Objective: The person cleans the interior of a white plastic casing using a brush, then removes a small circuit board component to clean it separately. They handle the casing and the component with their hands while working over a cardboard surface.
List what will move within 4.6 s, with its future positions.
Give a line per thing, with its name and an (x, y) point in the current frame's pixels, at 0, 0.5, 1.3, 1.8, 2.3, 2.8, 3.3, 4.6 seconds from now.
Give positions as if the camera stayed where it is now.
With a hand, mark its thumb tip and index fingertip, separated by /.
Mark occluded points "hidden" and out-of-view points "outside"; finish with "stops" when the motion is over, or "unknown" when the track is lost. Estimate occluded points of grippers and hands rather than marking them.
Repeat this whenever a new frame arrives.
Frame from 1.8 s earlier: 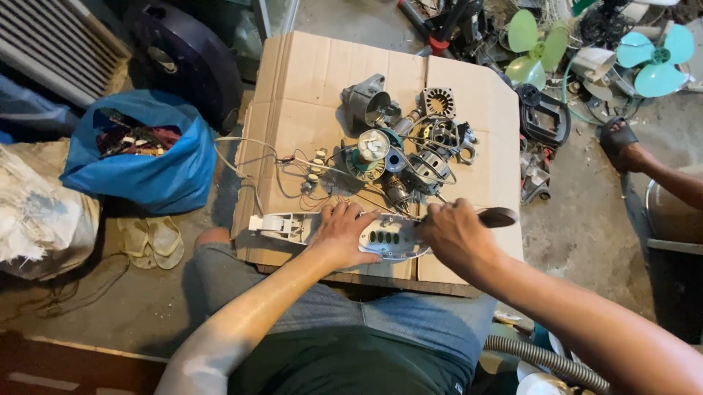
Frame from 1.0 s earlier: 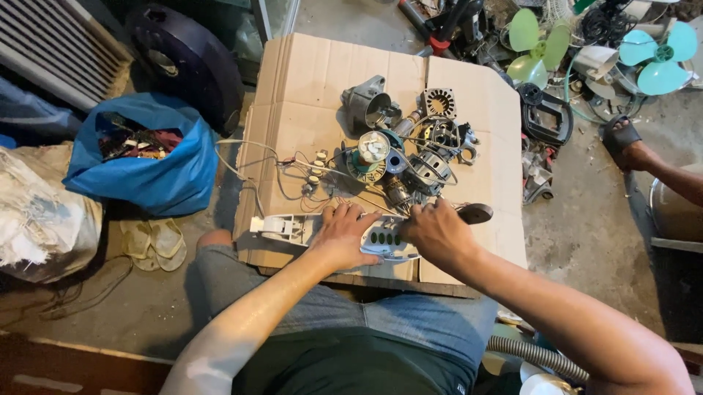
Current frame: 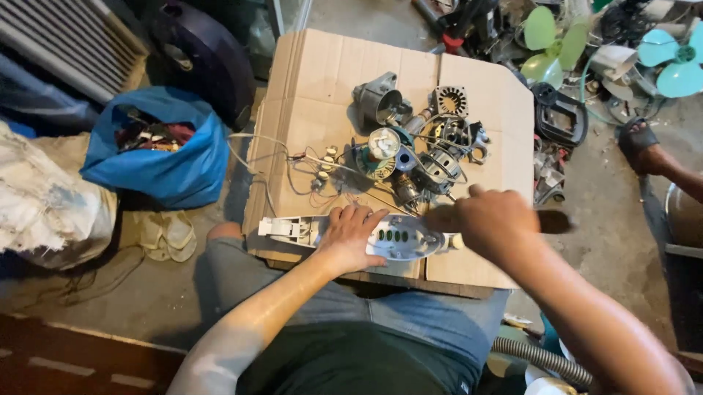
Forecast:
wooden brush with black bristles: (494, 221) (445, 247) (435, 247) (481, 250) (488, 257) (490, 263) (440, 252) (447, 248)
left hand: (383, 264)/(386, 210) (332, 260)/(335, 209) (346, 268)/(341, 206) (339, 267)/(335, 225) (338, 264)/(339, 222) (334, 264)/(339, 223) (339, 262)/(341, 221) (344, 268)/(343, 229)
right hand: (466, 226)/(466, 222) (437, 263)/(435, 241) (421, 258)/(417, 238) (461, 254)/(457, 247) (464, 252)/(467, 249) (464, 266)/(467, 267) (427, 264)/(428, 238) (429, 270)/(431, 230)

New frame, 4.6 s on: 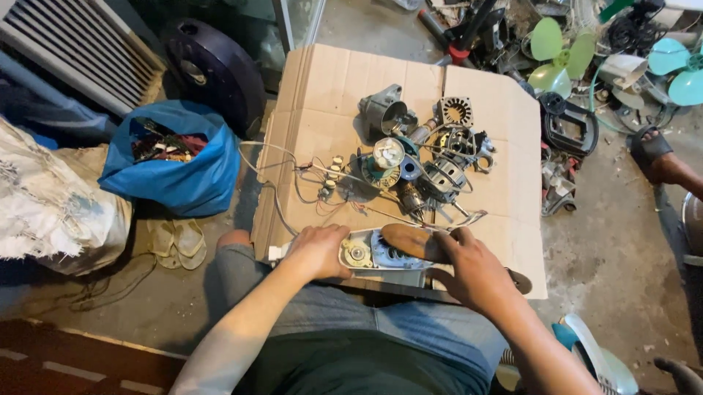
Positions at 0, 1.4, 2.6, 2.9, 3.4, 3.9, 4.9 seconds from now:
wooden brush with black bristles: (450, 256) (429, 224) (466, 234) (461, 228) (465, 244) (424, 231) (409, 235)
left hand: (349, 276)/(348, 236) (348, 274)/(352, 235) (347, 276)/(349, 237) (345, 275)/(348, 238) (353, 286)/(344, 213) (320, 271)/(318, 235) (320, 267)/(320, 236)
right hand: (433, 278)/(434, 238) (415, 242)/(411, 243) (450, 252)/(448, 257) (444, 243)/(445, 248) (461, 261)/(457, 233) (404, 239)/(400, 232) (394, 238)/(396, 235)

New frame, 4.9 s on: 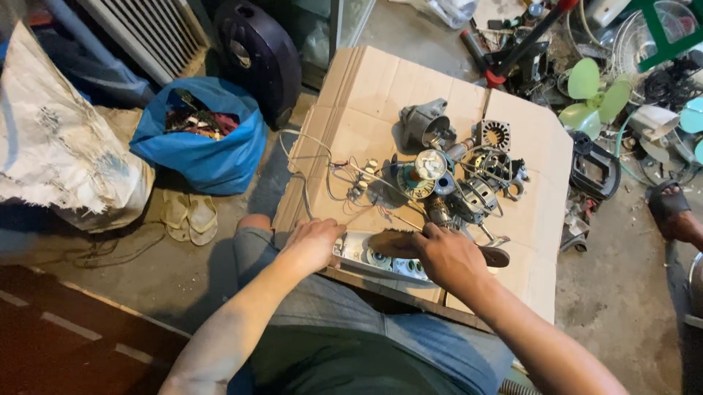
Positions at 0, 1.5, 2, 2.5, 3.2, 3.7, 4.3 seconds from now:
white plastic fan casing: (382, 260) (382, 261) (383, 261) (388, 259) (385, 261) (396, 264) (418, 270)
wooden brush with black bristles: (436, 249) (419, 242) (419, 244) (451, 244) (471, 272) (483, 273) (432, 249)
left hand: (339, 266)/(343, 235) (339, 268)/(343, 233) (336, 269)/(342, 233) (335, 267)/(341, 232) (313, 264)/(309, 222) (319, 259)/(317, 234) (363, 252)/(366, 214)
right hand: (421, 250)/(423, 248) (396, 246)/(398, 246) (405, 248)/(401, 247) (429, 243)/(433, 240) (450, 294)/(471, 266) (476, 290)/(488, 274) (434, 263)/(448, 240)

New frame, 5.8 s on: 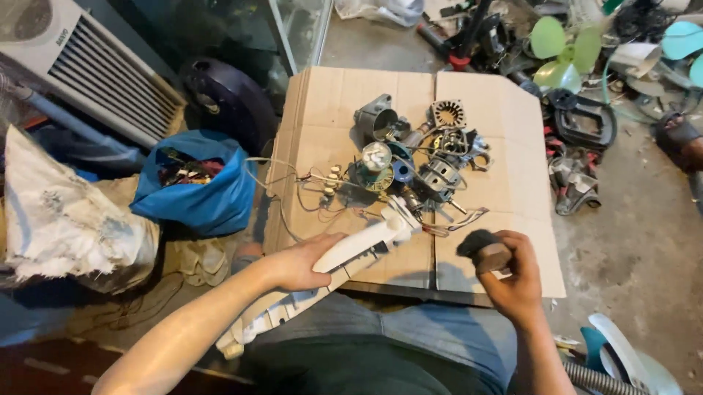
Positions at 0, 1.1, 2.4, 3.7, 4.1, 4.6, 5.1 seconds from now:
white plastic fan casing: (324, 274) (352, 248) (350, 249) (348, 254) (355, 255) (359, 252) (364, 253)
wooden brush with black bristles: (488, 253) (450, 274) (429, 275) (424, 267) (378, 287) (381, 272) (538, 238)
left hand: (327, 281)/(347, 236) (367, 270)/(393, 222) (364, 270)/(393, 223) (373, 236)/(386, 221) (375, 245)/(391, 225) (376, 240)/(393, 226) (377, 246)/(379, 233)
right hand: (481, 257)/(496, 246) (447, 288)/(453, 254) (424, 280)/(424, 251) (421, 275)/(418, 247) (361, 292)/(345, 268) (373, 280)/(346, 259) (533, 263)/(553, 237)

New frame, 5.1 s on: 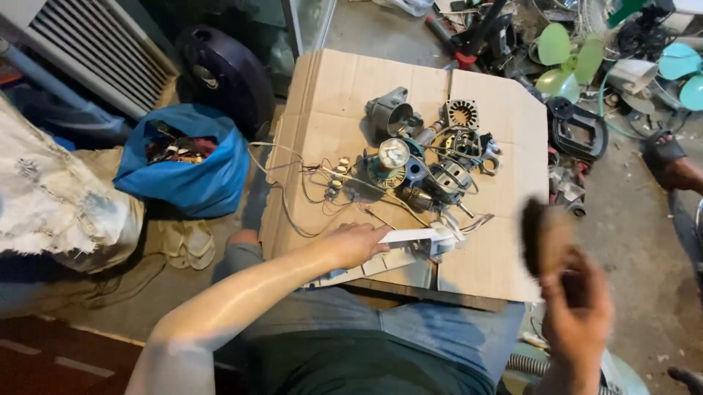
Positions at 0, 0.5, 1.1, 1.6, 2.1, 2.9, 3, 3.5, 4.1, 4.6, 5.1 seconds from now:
white plastic fan casing: (373, 252) (428, 224) (403, 193) (388, 223) (387, 255) (376, 249) (387, 248) (421, 205) (376, 256) (379, 247) (385, 247)
wooden brush with black bristles: (555, 252) (512, 237) (497, 225) stops
left hand: (388, 247)/(389, 233) (408, 240)/(415, 201) (377, 227)/(368, 186) (361, 242)/(346, 207) (335, 269)/(323, 219) (346, 277)/(349, 229) (349, 280)/(345, 228) (409, 313)/(378, 254) (345, 284)/(347, 259) (334, 258)/(329, 231) (348, 198)/(330, 173)
right hand: (548, 277)/(570, 253) (506, 256)/(533, 223) (388, 297)/(421, 236) (409, 292)/(435, 232) (427, 301)/(419, 239) (419, 293)/(425, 248) (425, 301)/(449, 305) (437, 245)/(423, 233) (388, 239)/(391, 236) (385, 242)/(389, 226) (389, 253)/(393, 233)

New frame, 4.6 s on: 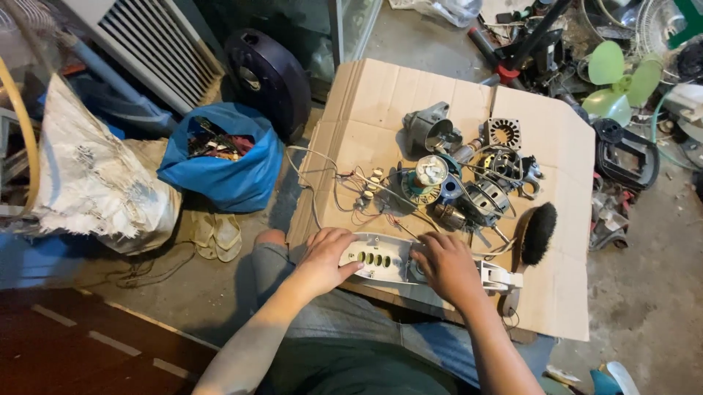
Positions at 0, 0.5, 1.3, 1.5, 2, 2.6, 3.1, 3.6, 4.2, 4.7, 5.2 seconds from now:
white plastic fan casing: (409, 261) (422, 264) (441, 265) (444, 266) (438, 268) (429, 272) (432, 278) (458, 285) stops
push-button switch board with wires: (371, 189) (377, 184) (370, 189) (377, 188) (389, 187) (402, 221) (415, 244) (421, 259) (432, 276) (446, 286) (441, 286)
left hand: (360, 266)/(357, 239) (380, 208)/(364, 181) (356, 194)/(355, 180) (357, 194)/(359, 184) (350, 187)/(366, 166) (368, 204)/(388, 197) (383, 227)/(401, 218) (388, 252)/(399, 233) (407, 274)/(413, 252) (398, 271)/(421, 265) (399, 273)/(406, 262)
right hand: (413, 256)/(418, 240) (417, 268)/(423, 247) (421, 265)/(425, 251) (421, 267)/(425, 251) (420, 267)/(426, 254) (421, 267)/(429, 246) (427, 265)/(437, 236) (482, 274)/(449, 256) (453, 278)/(452, 246) (442, 280)/(441, 256) (439, 286)/(445, 260)

